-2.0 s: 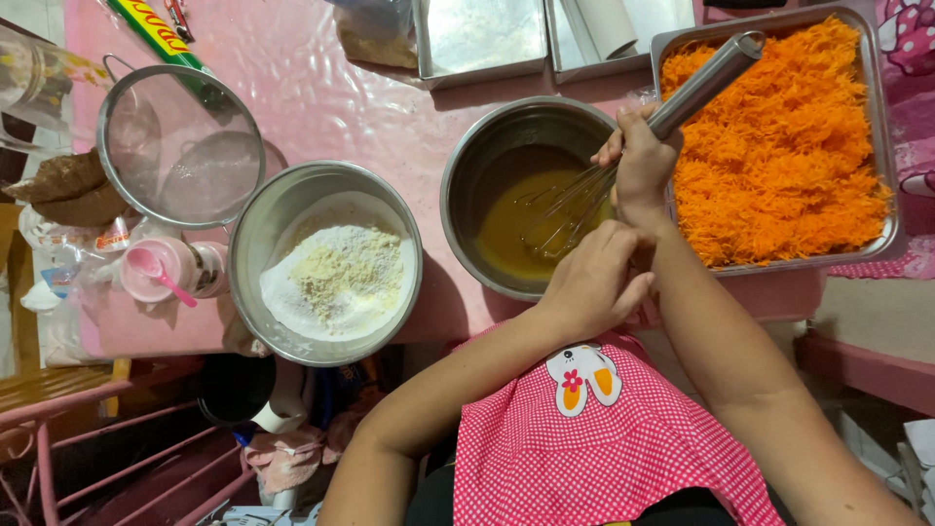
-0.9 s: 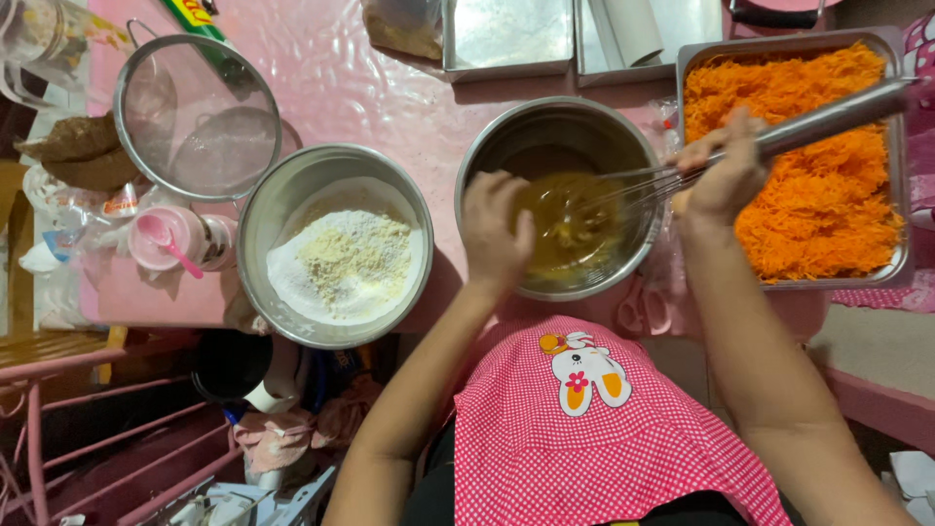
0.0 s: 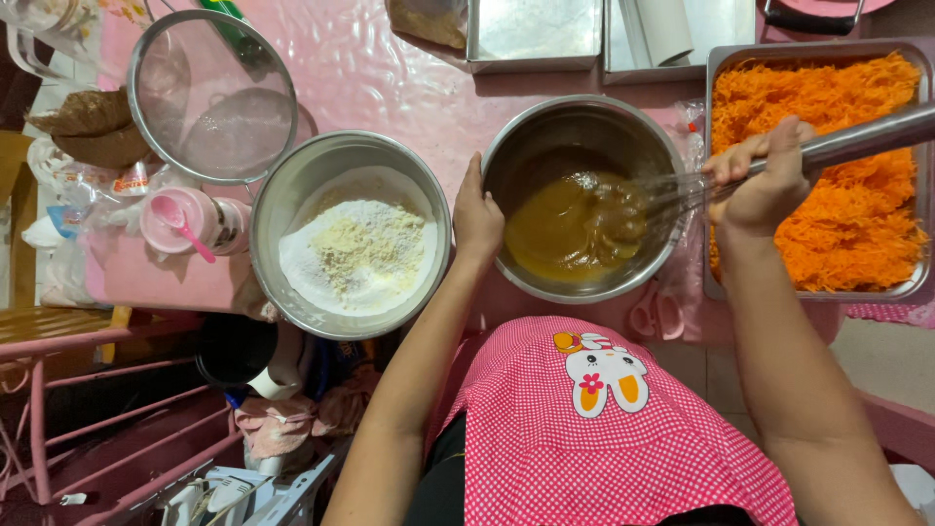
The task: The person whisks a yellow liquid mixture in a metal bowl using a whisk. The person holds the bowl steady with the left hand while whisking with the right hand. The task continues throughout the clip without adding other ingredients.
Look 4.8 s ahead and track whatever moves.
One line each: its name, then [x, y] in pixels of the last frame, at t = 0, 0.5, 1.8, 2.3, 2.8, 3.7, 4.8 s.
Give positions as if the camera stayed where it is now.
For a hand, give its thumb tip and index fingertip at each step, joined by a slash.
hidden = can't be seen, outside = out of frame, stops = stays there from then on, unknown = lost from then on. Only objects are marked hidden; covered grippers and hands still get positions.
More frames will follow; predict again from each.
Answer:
metal balloon whisk: [730, 175] [659, 185] [800, 182] [769, 164] [666, 183] [720, 177] [764, 159]
right hand: [796, 122]/[765, 152] [677, 145]/[663, 173] [910, 122]/[872, 153] [879, 112]/[830, 143] [677, 144]/[671, 173] [756, 117]/[738, 159] [891, 105]/[833, 136]

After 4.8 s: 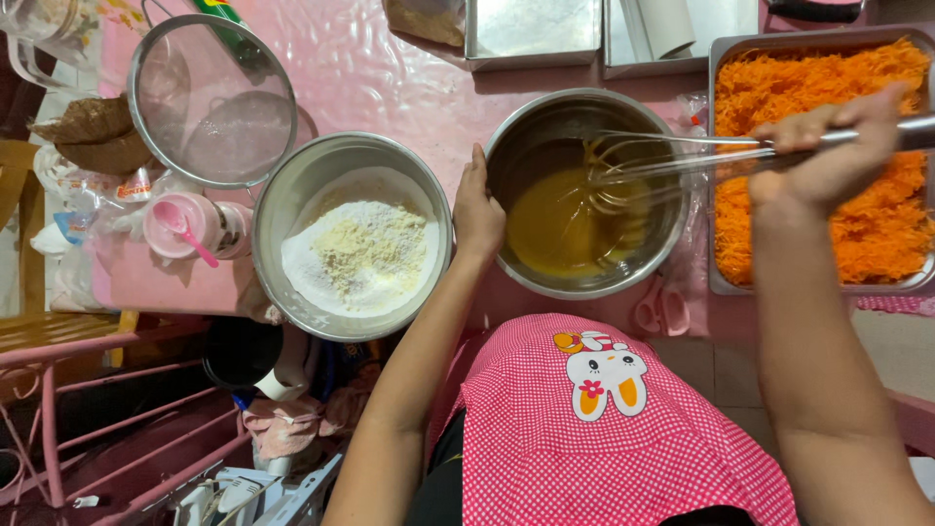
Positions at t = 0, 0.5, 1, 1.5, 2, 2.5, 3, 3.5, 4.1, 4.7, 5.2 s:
metal balloon whisk: [767, 152] [660, 169] [687, 124] [704, 162] [660, 173] [783, 165] [670, 136] [729, 155] [681, 186] [728, 141] [665, 177]
right hand: [897, 93]/[837, 126] [674, 125]/[666, 154] [737, 75]/[706, 101] [721, 103]/[717, 133] [696, 131]/[669, 159] [876, 95]/[832, 133] [707, 94]/[683, 117] [758, 94]/[751, 115] [691, 145]/[687, 167] [777, 93]/[750, 119] [666, 136]/[663, 161]

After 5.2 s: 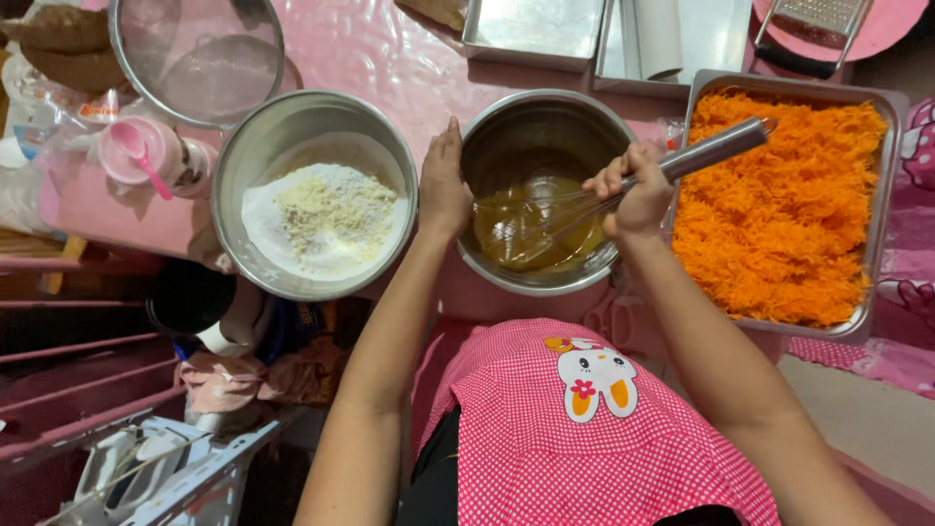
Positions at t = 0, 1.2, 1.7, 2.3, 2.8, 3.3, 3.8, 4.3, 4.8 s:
metal balloon whisk: [625, 187] [706, 222] [652, 170] [676, 189] [606, 202] [682, 162] [597, 177] [716, 189] [664, 163]
right hand: [632, 147]/[626, 171] [796, 179]/[758, 201] [705, 142]/[672, 162] [717, 138]/[709, 162] [641, 163]/[621, 188] [728, 115]/[710, 143] [624, 130]/[608, 160] [777, 132]/[751, 163] [705, 123]/[684, 141]

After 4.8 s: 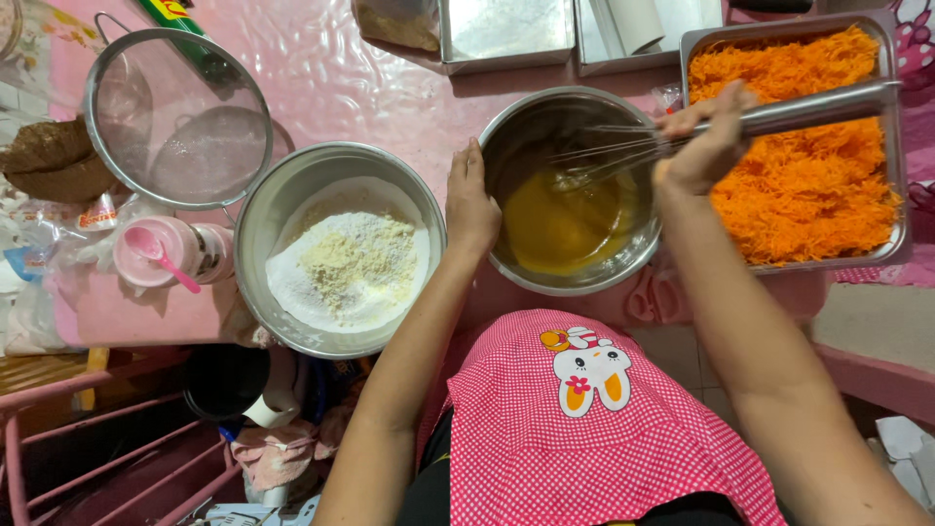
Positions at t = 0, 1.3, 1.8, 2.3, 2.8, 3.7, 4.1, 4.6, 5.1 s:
metal balloon whisk: [698, 134] [632, 157] [689, 143] [723, 177] [770, 162] [703, 158] [660, 102] [675, 161] [647, 102]
right hand: [735, 86]/[715, 108] [642, 112]/[637, 144] [731, 100]/[703, 122] [781, 114]/[757, 148] [891, 93]/[842, 131] [717, 100]/[723, 127] [700, 42]/[673, 78] [679, 103]/[688, 126] [684, 43]/[668, 67]

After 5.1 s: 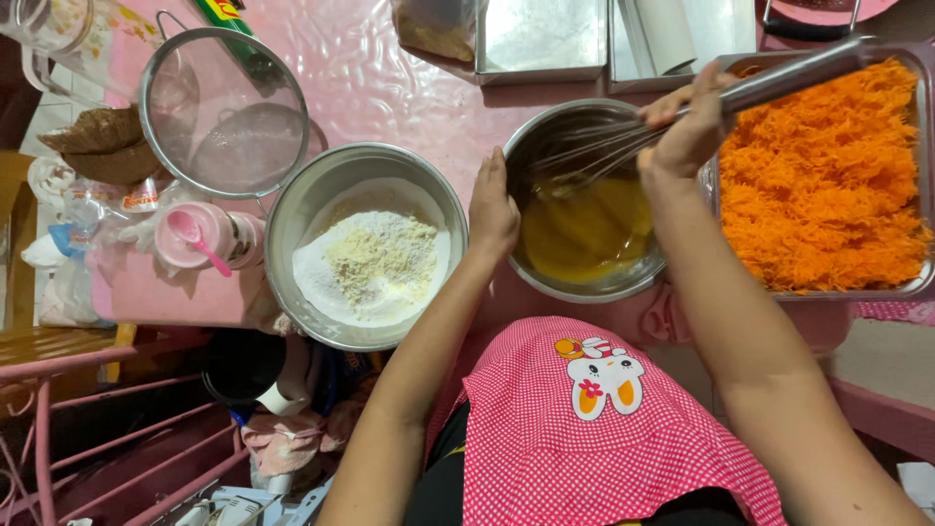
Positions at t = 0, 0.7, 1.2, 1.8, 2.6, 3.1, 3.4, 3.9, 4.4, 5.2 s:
metal balloon whisk: [676, 120] [743, 130] [640, 159] [687, 152] [816, 165] [724, 162] [662, 182] [718, 163] [727, 199] [732, 161]
right hand: [716, 64]/[699, 87] [790, 70]/[777, 96] [633, 119]/[636, 144] [733, 105]/[710, 128] outside/[920, 124] [770, 116]/[756, 142] [683, 134]/[669, 164] [774, 124]/[747, 144] [765, 146]/[756, 168] [780, 119]/[761, 142]

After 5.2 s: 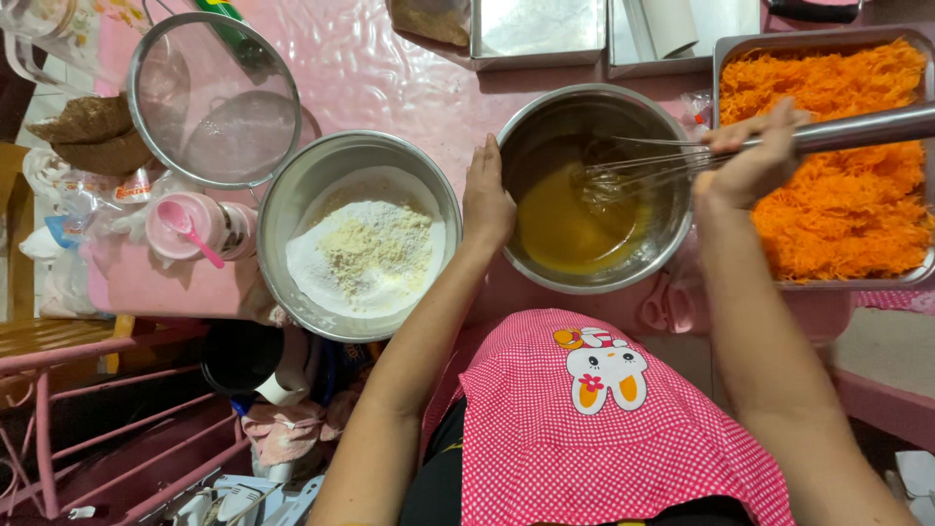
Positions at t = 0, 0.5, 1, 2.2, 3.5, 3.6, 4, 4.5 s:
metal balloon whisk: [733, 149] [689, 171] [689, 137] [695, 182] [654, 163] [676, 168] [735, 111] [688, 167]
right hand: [784, 105]/[764, 129] [700, 125]/[701, 149] [744, 94]/[709, 126] [718, 133]/[710, 158] [667, 122]/[661, 149] [681, 126]/[684, 147] [796, 54]/[777, 82] [687, 129]/[697, 151]

